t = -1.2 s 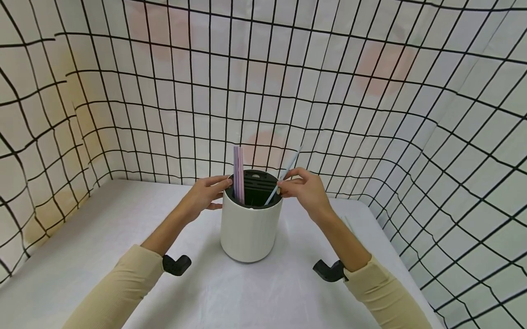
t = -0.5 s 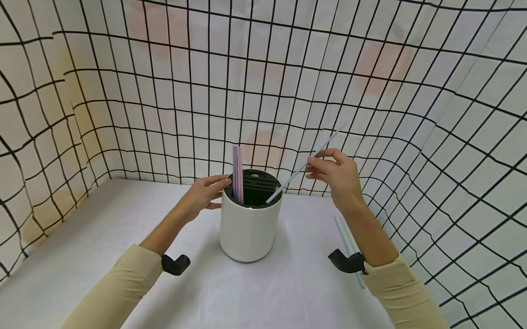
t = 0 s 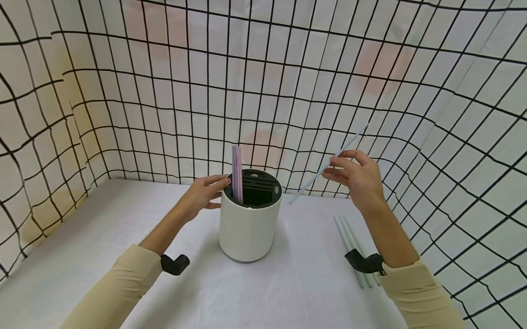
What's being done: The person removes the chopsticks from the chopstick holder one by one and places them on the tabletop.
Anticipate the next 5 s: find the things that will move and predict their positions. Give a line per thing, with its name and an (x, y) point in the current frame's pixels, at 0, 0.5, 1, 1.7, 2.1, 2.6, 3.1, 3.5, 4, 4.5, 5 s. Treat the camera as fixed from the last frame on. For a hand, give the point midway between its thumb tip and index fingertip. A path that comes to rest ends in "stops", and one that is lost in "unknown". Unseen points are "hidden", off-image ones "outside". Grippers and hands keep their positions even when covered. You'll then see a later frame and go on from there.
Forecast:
light blue chopstick: (329, 164) (331, 191) (337, 221) (342, 242) (343, 245) (345, 248) stops
right hand: (336, 158) (338, 182) (340, 208) (340, 229) (341, 233) (343, 235) (343, 236) (343, 235) (329, 207) (291, 184) (265, 180)

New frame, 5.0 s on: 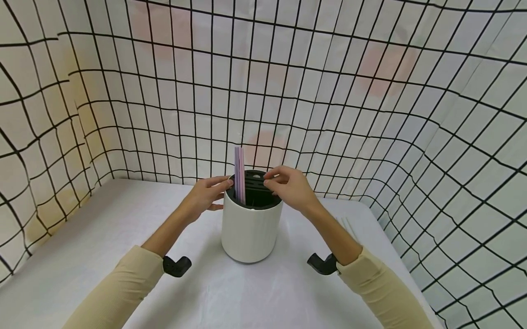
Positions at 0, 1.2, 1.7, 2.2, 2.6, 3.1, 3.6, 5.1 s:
pink chopstick: (243, 176) (243, 177) (256, 171) (283, 162) (312, 157) (332, 188) (341, 223) (342, 255)
right hand: (268, 181) (248, 184) (260, 173) (293, 152) (325, 143) (336, 173) (340, 206) (339, 235)

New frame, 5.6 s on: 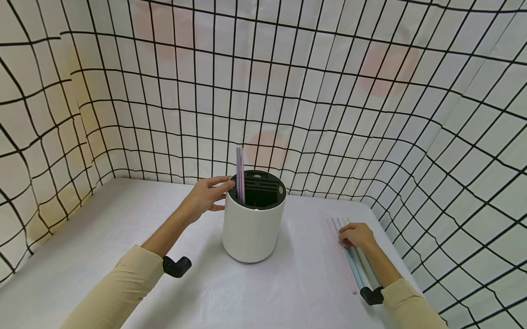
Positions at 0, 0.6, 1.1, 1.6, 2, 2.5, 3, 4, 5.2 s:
pink chopstick: (242, 175) (242, 175) (242, 175) (242, 175) (242, 175) (243, 176) (254, 171) (303, 159) (330, 207)
right hand: (342, 234) (325, 206) (286, 177) (254, 180) (246, 184) (247, 184) (255, 179) (313, 149) (334, 190)

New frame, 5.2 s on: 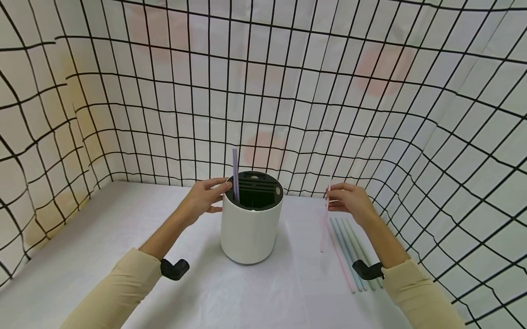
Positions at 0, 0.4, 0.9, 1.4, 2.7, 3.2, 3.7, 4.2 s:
pink chopstick: (327, 207) (334, 236) (335, 251) stops
right hand: (331, 190) (331, 212) (331, 229) (331, 234) (333, 235) (325, 212) (286, 179) (248, 183)

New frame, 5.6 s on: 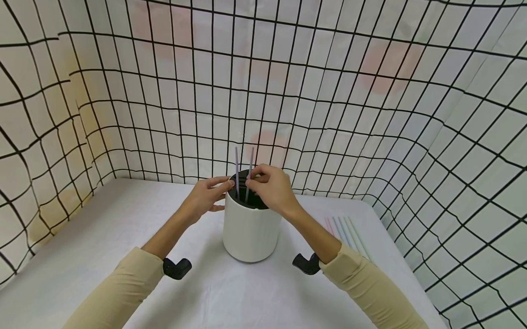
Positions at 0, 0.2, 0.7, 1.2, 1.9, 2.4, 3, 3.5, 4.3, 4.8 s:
purple chopstick: (249, 175) (256, 172) (276, 166) (312, 155) (334, 202) (335, 242) (332, 248) (332, 250) (333, 253) (330, 255)
right hand: (251, 180) (257, 176) (282, 159) (322, 145) (340, 188) (333, 216) (330, 229) (329, 231) (331, 235) (334, 231)

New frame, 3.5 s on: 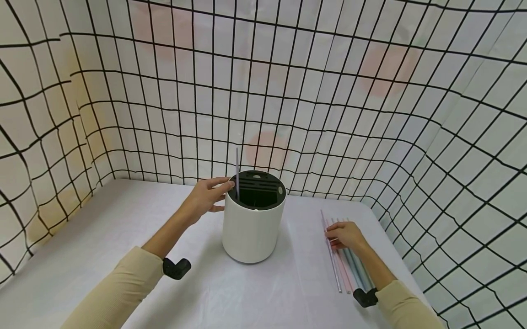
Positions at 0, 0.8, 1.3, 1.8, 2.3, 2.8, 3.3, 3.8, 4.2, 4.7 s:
purple chopstick: (238, 175) (238, 175) (238, 175) (238, 175) (238, 175) (238, 175) (238, 175) (239, 175) (248, 174) (266, 167)
right hand: (328, 232) (330, 237) (333, 232) (324, 210) (295, 180) (249, 183) (242, 185) (242, 187) (250, 182) (268, 167)

